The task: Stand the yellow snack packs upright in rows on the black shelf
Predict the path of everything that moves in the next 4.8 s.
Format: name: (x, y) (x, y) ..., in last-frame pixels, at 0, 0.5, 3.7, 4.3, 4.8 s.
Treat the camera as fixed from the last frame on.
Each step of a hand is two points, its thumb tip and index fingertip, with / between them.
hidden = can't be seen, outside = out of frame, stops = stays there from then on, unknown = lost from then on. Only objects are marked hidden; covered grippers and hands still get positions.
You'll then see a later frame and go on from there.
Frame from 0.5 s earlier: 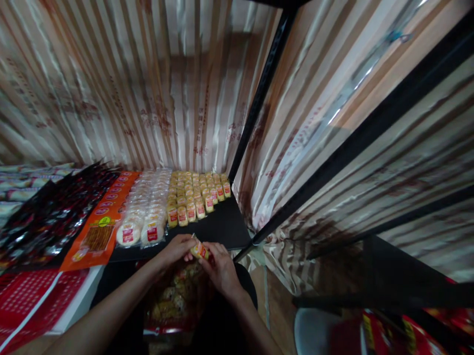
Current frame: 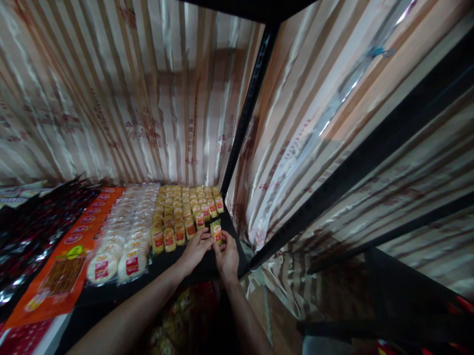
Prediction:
yellow snack pack: (216, 233) (223, 211) stops
yellow snack pack: hidden hidden hidden (172, 309) (193, 287)
left hand: (214, 239)/(212, 231) (223, 224)/(227, 219) unknown
right hand: (217, 240)/(221, 233) (224, 219)/(227, 212) (164, 335)/(166, 324) (172, 327)/(176, 301) (200, 281)/(209, 266)

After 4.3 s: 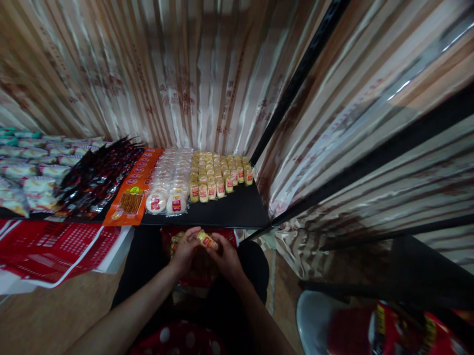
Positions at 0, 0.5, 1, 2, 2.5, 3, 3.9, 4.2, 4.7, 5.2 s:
yellow snack pack: (207, 241) (224, 230) (240, 209) (243, 179) stops
left hand: (203, 241)/(201, 229) (224, 235)/(219, 229) (238, 217)/(238, 212) (247, 187)/(248, 184) (249, 187)/(250, 184) unknown
right hand: (210, 248)/(211, 235) (233, 224)/(239, 217) (242, 210)/(246, 201) (248, 186)/(247, 180) (247, 189)/(244, 182) (248, 189)/(246, 181) (200, 250)/(193, 246) unknown

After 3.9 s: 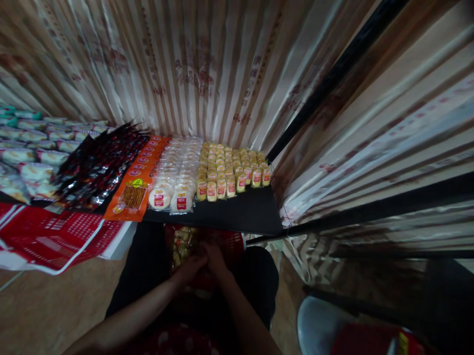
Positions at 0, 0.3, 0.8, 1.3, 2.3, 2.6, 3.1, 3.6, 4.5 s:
yellow snack pack: hidden hidden hidden hidden (237, 222) (245, 211) (257, 196) (251, 184) (248, 184)
left hand: (209, 257)/(211, 263) (188, 254)/(192, 250) (188, 252)/(193, 248) (194, 249)/(194, 250) (235, 222)/(234, 216) (241, 215)/(238, 211) (247, 208)/(245, 200) (250, 200)/(249, 188) (247, 196)/(249, 189)

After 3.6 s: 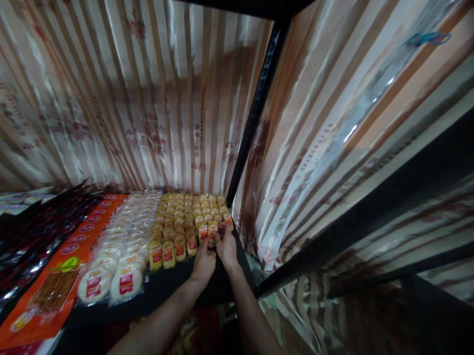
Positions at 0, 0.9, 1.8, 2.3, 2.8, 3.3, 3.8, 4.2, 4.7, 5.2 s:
yellow snack pack: hidden hidden hidden hidden hidden (161, 353) (199, 298) (226, 252) (232, 228) (230, 226)
right hand: (217, 233)/(218, 225) (216, 241)/(212, 232) (162, 352)/(156, 343) outside/(155, 343) (165, 347)/(158, 334) outside/(171, 342) (201, 310)/(202, 288) (226, 260)/(230, 249) (232, 235)/(238, 226) (230, 234)/(235, 223)

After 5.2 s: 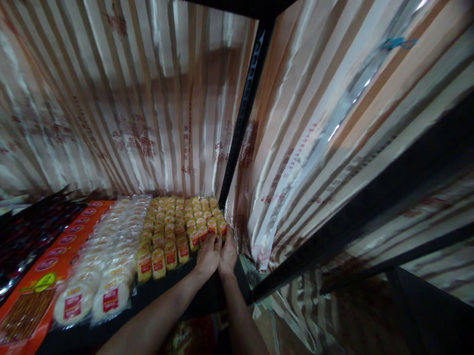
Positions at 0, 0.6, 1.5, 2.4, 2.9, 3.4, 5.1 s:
left hand: (217, 243)/(219, 234) (207, 285)/(212, 264) (200, 307)/(210, 305) outside unknown
right hand: (222, 237)/(228, 225) (213, 246)/(213, 231) (215, 245)/(217, 229) outside/(142, 351) outside unknown

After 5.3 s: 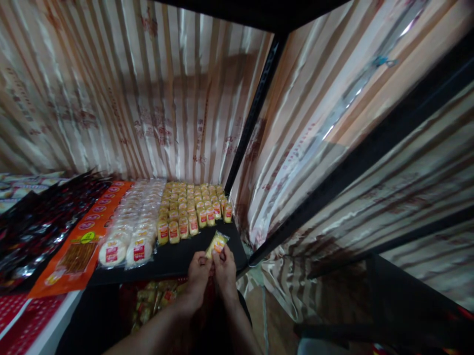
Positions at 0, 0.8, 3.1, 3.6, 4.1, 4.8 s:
yellow snack pack: (216, 246) (220, 217) stops
yellow snack pack: hidden hidden hidden hidden (150, 306) (168, 260)
left hand: (213, 257)/(210, 256) (215, 236)/(216, 223) (145, 309)/(152, 301) (141, 314)/(150, 303) (144, 317)/(144, 306) (159, 273)/(162, 261)
right hand: (216, 250)/(219, 240) (223, 219)/(223, 216) (150, 300)/(150, 293) (155, 304)/(155, 306) (155, 323)/(158, 313) (169, 267)/(175, 251)

